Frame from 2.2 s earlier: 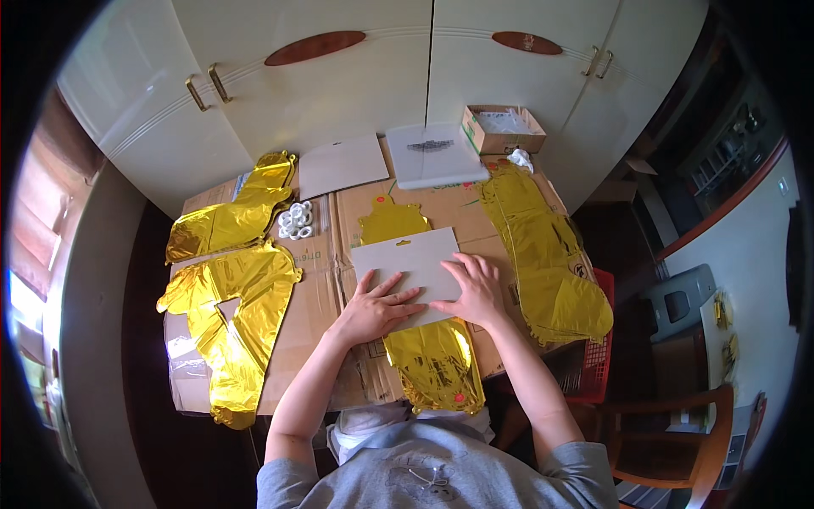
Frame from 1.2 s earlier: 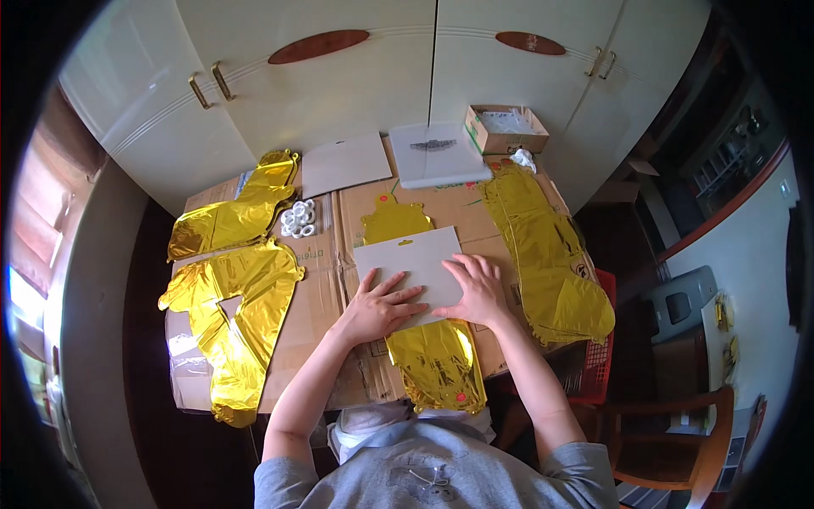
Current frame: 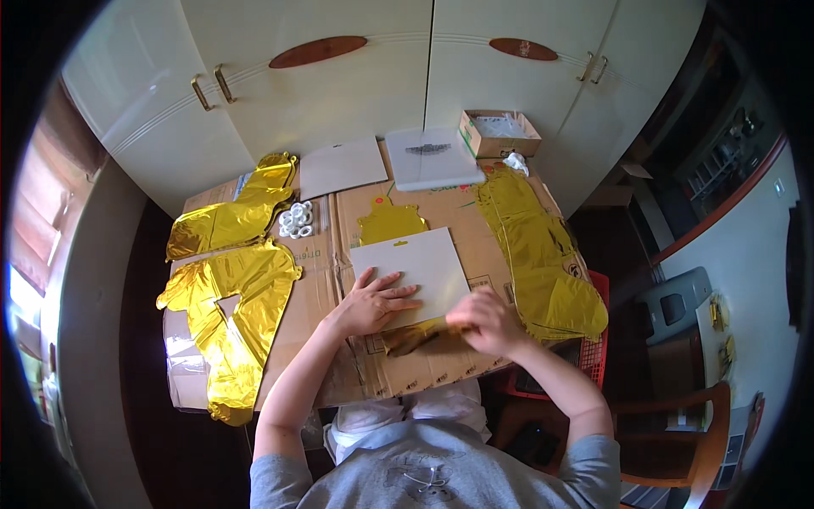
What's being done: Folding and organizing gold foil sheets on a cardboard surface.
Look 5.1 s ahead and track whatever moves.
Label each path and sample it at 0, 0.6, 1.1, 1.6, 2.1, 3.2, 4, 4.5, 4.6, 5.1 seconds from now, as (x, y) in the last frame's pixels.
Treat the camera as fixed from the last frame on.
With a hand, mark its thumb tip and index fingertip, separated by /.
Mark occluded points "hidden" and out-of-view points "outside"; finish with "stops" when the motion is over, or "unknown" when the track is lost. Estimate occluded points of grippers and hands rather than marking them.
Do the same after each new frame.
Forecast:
grey cardboard backing card with hang slot: (410, 279) (409, 276) (408, 279) (410, 278) (411, 279) (419, 338) stops
narrow folded gold foil balloon with red stickers: (417, 333) (405, 274) (402, 276) (405, 273) (405, 271) (416, 322) (417, 322) (417, 320) stops
left hand: (388, 314)/(414, 302) (375, 311)/(394, 297) (430, 360)/(430, 329) (449, 361)/(441, 312) (450, 360)/(445, 311) (455, 415)/(462, 370) (452, 416)/(449, 359) (452, 415)/(450, 361) unknown
right hand: (457, 322)/(451, 317) (422, 263)/(427, 256) (420, 264)/(424, 257) (421, 261)/(426, 256) (414, 250)/(422, 225) (431, 296)/(437, 277) (450, 352)/(451, 284) (437, 303)/(448, 274) (437, 297)/(448, 275) (412, 365)/(404, 336)

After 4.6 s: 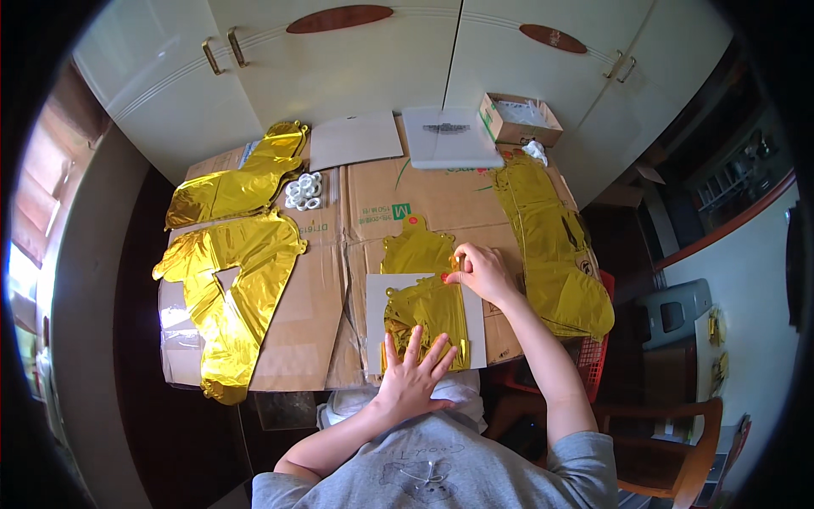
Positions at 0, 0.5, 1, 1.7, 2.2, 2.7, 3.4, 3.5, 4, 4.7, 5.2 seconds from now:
grey cardboard backing card with hang slot: (424, 321) (424, 322) (424, 322) (424, 322) (424, 322) (424, 322) (424, 322) (424, 322) (424, 322) (426, 320) (483, 231)
right hand: (446, 282)/(460, 259) (417, 351)/(411, 320) (410, 360)/(409, 315) (411, 356)/(404, 318) (409, 362)/(398, 323) (412, 357)/(394, 329) (431, 300)/(430, 263) (438, 283)/(443, 244) (453, 242)/(468, 208) (464, 281)/(464, 266) (534, 209)/(533, 209)

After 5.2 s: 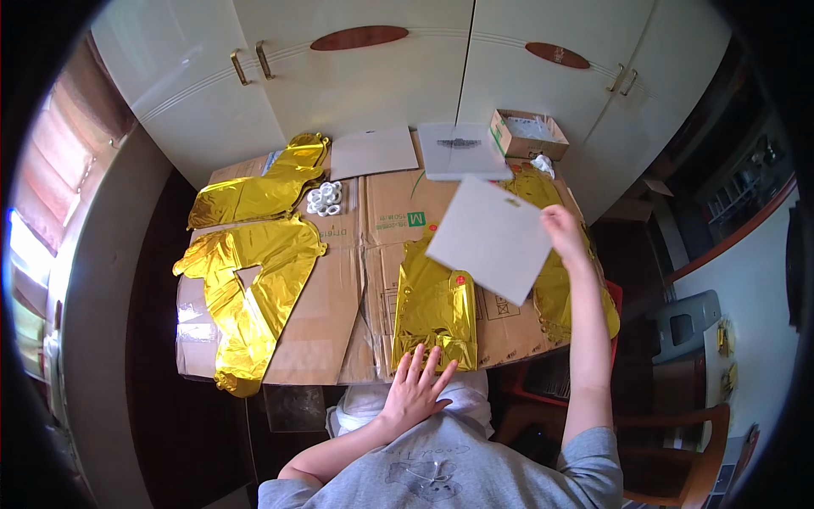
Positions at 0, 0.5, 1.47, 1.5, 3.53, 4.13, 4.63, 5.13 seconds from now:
grey cardboard backing card with hang slot: (492, 238) (525, 250) stops
right hand: (541, 218)/(539, 218) (571, 240)/(572, 234) (438, 312)/(446, 292) (435, 303)/(442, 289) (400, 279)/(407, 278) (404, 290)/(413, 288) (398, 285)/(406, 272) (396, 315)/(406, 257)

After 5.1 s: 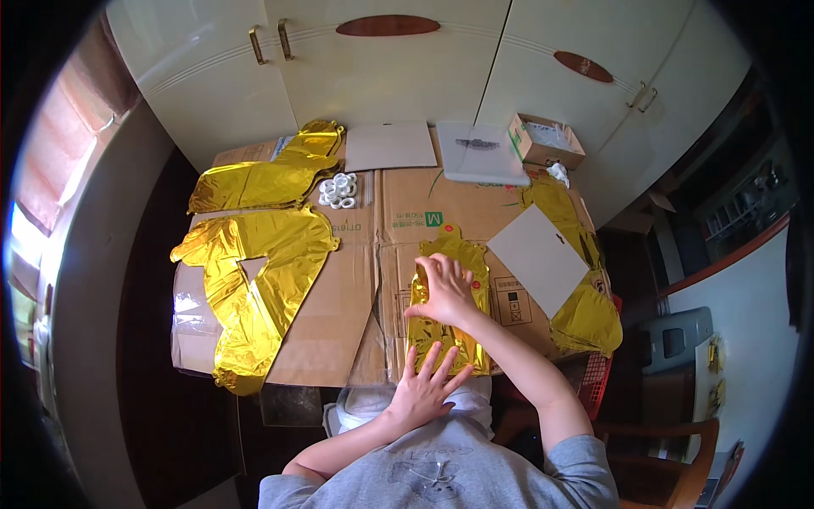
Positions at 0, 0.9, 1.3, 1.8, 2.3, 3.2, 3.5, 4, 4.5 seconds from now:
grey cardboard backing card with hang slot: (538, 258) (538, 258) (538, 258) (538, 258) (537, 256) (448, 370) (445, 349) (444, 334) (446, 332)
narrow folded gold foil balloon with red stickers: (448, 308) (456, 304) (476, 302) (484, 303) (472, 303) (491, 275) (491, 275) (491, 275) (457, 256)
right hand: (406, 316)/(420, 257) (483, 271)/(487, 254) (468, 362)/(466, 340) (470, 319)/(474, 295) (526, 304)/(525, 260) (470, 416)/(460, 406) (463, 396)/(455, 381) (467, 358)/(464, 339) (459, 262)/(474, 236)

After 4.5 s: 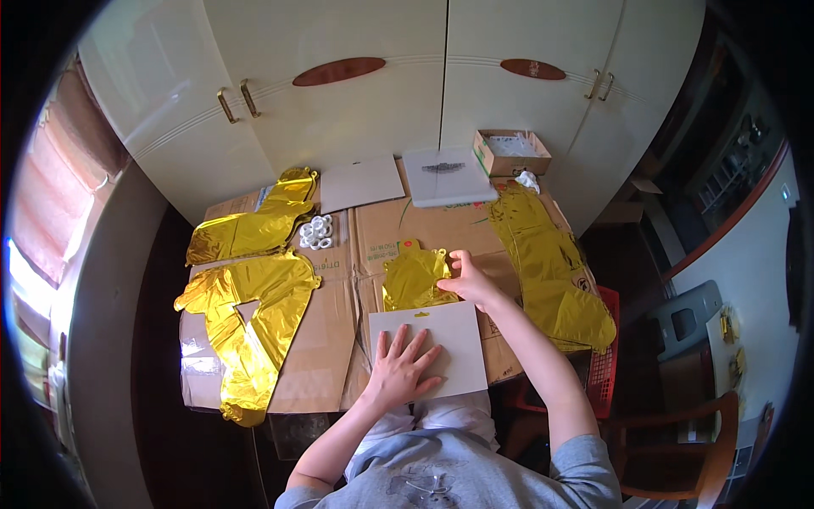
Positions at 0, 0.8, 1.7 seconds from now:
narrow folded gold foil balloon with red stickers: (417, 279) (412, 280) (426, 335)
right hand: (437, 284)/(449, 257) (440, 299)/(453, 287) (452, 317)/(438, 309)

